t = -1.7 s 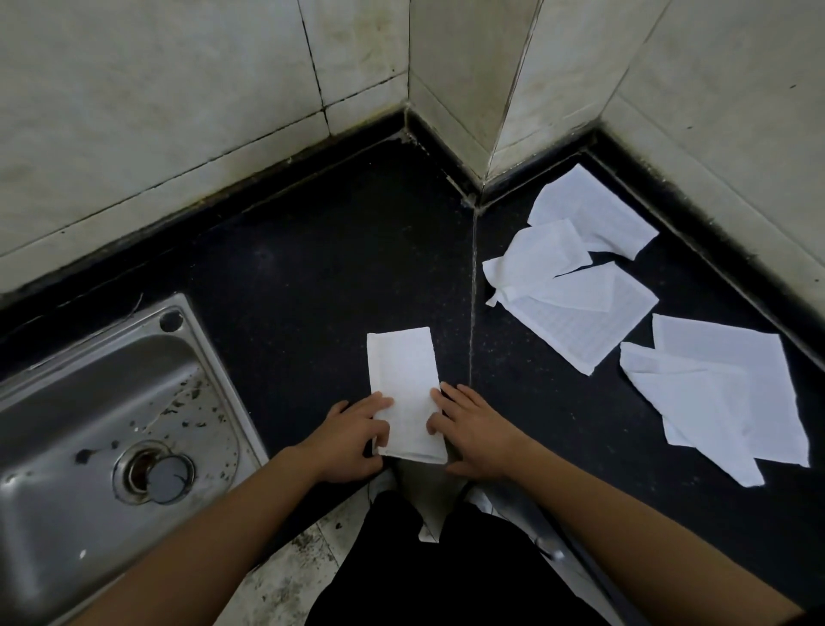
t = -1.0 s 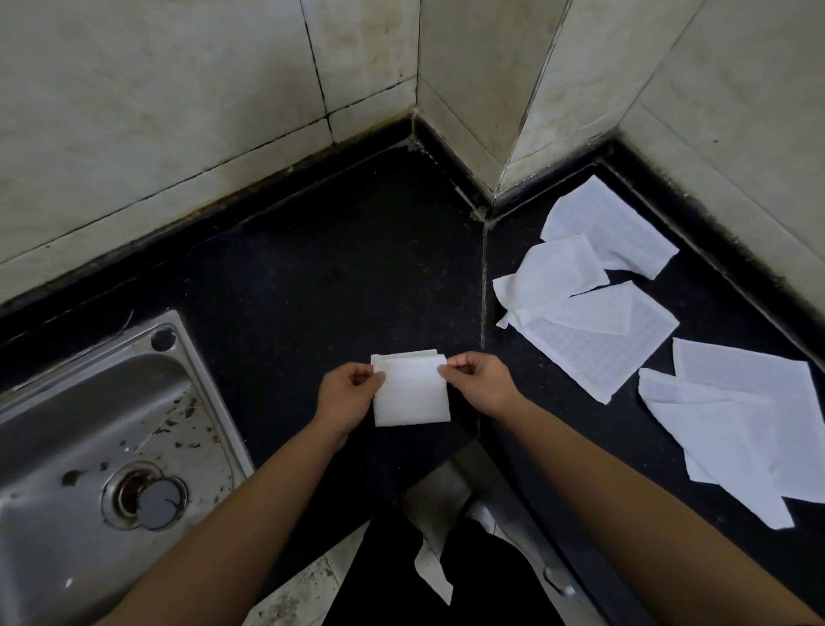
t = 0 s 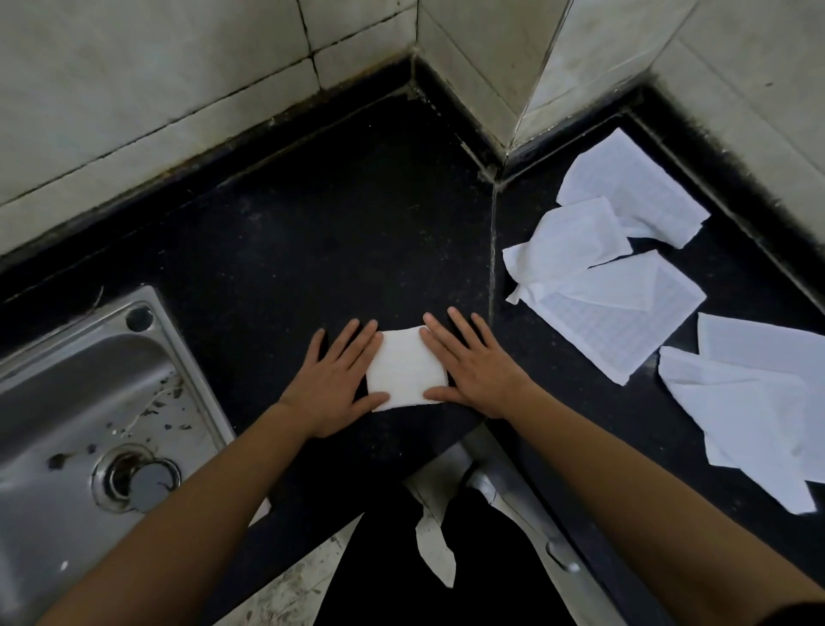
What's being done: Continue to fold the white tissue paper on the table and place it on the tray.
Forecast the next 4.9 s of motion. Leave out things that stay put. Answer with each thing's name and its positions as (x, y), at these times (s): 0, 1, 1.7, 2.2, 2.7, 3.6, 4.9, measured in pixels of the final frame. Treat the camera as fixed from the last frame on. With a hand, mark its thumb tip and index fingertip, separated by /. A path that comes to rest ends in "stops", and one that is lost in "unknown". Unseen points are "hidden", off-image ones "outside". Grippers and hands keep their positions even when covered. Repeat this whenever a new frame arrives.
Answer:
white tissue: (406, 368) (418, 389) (442, 384) outside outside hidden hidden
left hand: (384, 392)/(375, 332) (414, 350)/(464, 325) (455, 343)/(463, 344) (720, 545)/(718, 532) outside unknown
right hand: (427, 388)/(431, 330) (532, 416)/(558, 379) (478, 397)/(485, 399) outside/(750, 622) outside unknown

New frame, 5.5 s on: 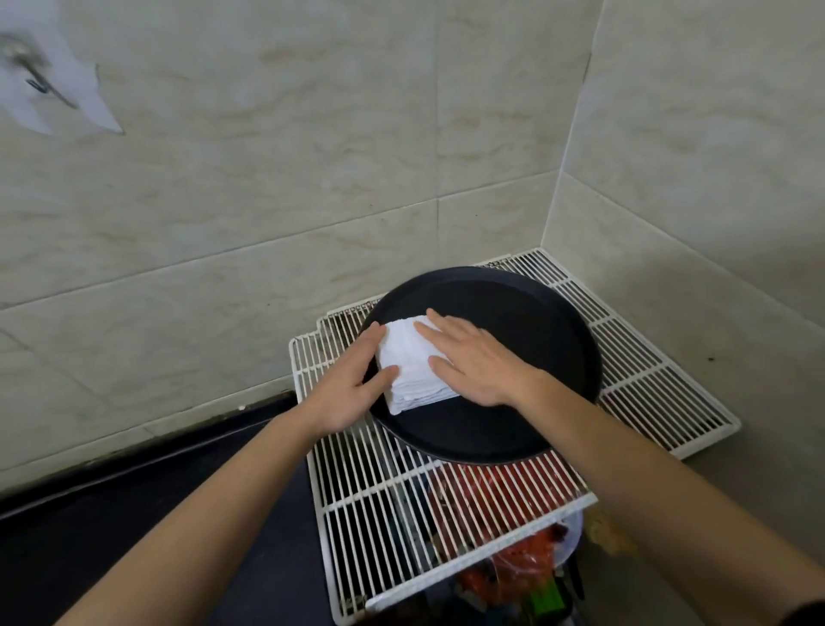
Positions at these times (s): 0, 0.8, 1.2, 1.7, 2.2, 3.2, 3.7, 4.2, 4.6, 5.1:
white tissue: (412, 355) (398, 372) hidden hidden hidden hidden hidden hidden hidden hidden
left hand: (398, 367)/(382, 324) outside unknown
right hand: (433, 356)/(420, 319) (124, 431)/(138, 356) outside outside outside outside outside unknown

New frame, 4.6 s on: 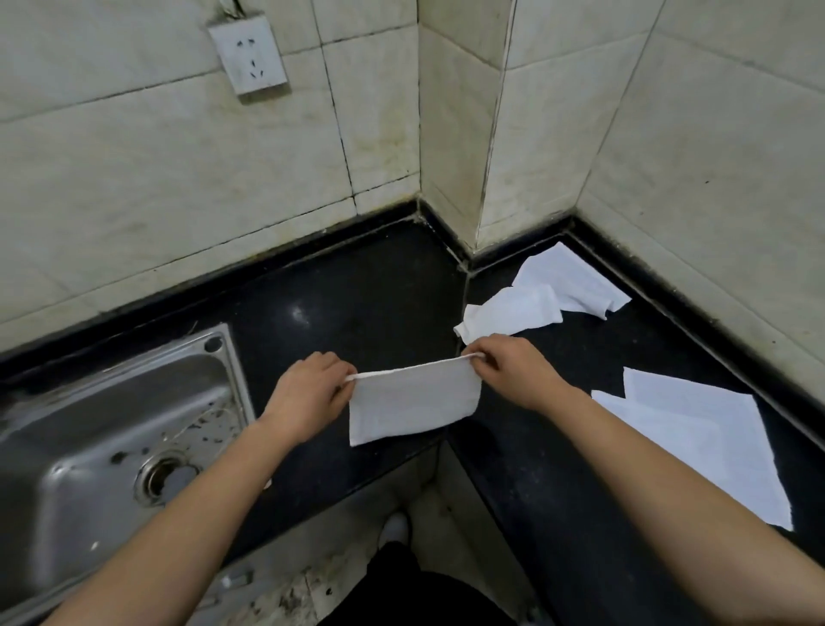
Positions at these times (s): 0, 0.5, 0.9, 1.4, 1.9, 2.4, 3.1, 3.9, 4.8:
white tissue: (412, 399) (379, 307) (378, 406) (380, 412) (382, 405) (380, 406) (376, 405) (389, 413) (402, 357)
left hand: (350, 380)/(349, 377) (297, 326)/(297, 316) (317, 489)/(323, 474) (326, 455)/(330, 452) (311, 385)/(312, 380) (324, 386)/(317, 371) (349, 414)/(352, 381) (380, 364)/(404, 340) (383, 303)/(386, 299)
right hand: (472, 357)/(462, 356) (429, 302)/(423, 295) (436, 427)/(428, 424) (434, 412)/(428, 405) (413, 355)/(413, 351) (404, 366)/(402, 342) (388, 402)/(378, 374) (421, 395)/(434, 393) (429, 316)/(430, 315)

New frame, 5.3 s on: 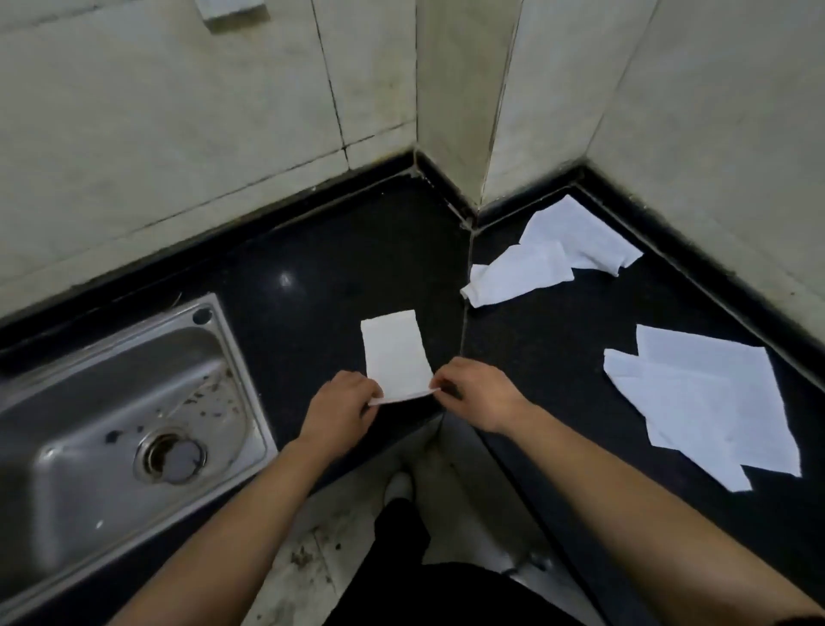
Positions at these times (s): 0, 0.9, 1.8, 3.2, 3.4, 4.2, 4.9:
white tissue: (397, 358) (389, 394) (385, 378) (385, 391) (394, 382) outside outside
left hand: (372, 407)/(375, 398) (377, 424)/(373, 427) (376, 397)/(371, 374) (392, 355)/(407, 358) (405, 350)/(411, 350) outside outside
right hand: (437, 393)/(433, 386) (419, 398)/(421, 399) (404, 383)/(398, 359) (415, 393)/(419, 394) (428, 386)/(431, 383) outside outside

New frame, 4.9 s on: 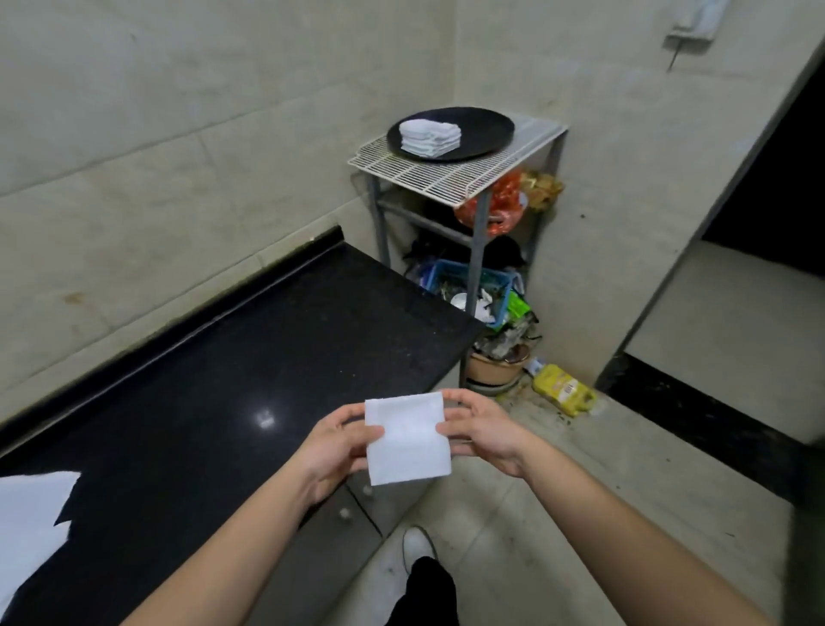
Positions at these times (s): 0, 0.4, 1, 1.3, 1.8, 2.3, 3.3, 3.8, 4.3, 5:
white tissue: (407, 439) (448, 279) (465, 138) (474, 100) (481, 119) (482, 127) hidden hidden hidden hidden
left hand: (382, 431)/(382, 413) (426, 267)/(424, 259) (447, 129)/(436, 126) (461, 90)/(447, 90) (467, 114)/(447, 107) (469, 121)/(459, 108) (309, 255)/(256, 256) (144, 562)/(40, 611) outside outside
right hand: (437, 431)/(432, 400) (476, 276)/(471, 256) (487, 125)/(482, 115) (491, 89)/(487, 81) (492, 107)/(486, 102) (490, 114)/(482, 107) (321, 226)/(294, 199) (193, 461)/(149, 426) (56, 486)/(22, 455) outside

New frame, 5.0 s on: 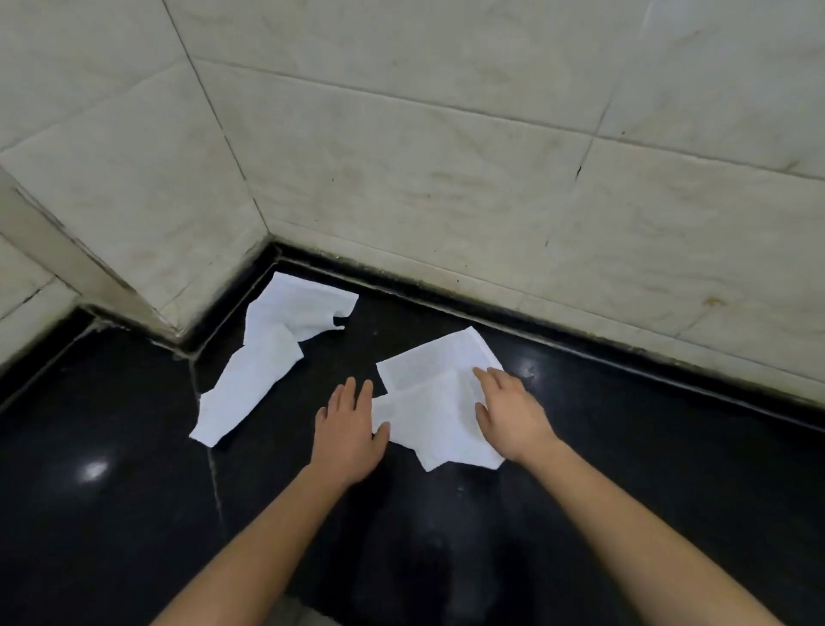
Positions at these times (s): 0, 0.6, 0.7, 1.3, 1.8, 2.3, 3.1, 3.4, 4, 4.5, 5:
white tissue: (436, 421) (425, 424) (423, 424) (350, 418) (272, 470) (280, 458) (305, 496) (312, 479) stops
left hand: (386, 416)/(364, 375) (366, 433)/(370, 406) (363, 420)/(369, 403) (276, 424)/(276, 421) (175, 443)/(179, 445) (210, 545)/(213, 529) (235, 532)/(236, 530) (243, 476)/(241, 470) (247, 459)/(241, 452) (277, 507)/(270, 465) (281, 512)/(292, 464)
right hand: (478, 401)/(478, 366) (452, 397)/(446, 363) (451, 392)/(449, 374) (405, 388)/(423, 392) (331, 400)/(322, 407) (353, 478)/(348, 478) (364, 492)/(371, 496) (358, 442)/(365, 442) (356, 435)/(367, 418) (331, 489)/(340, 441) (330, 490)/(316, 454)

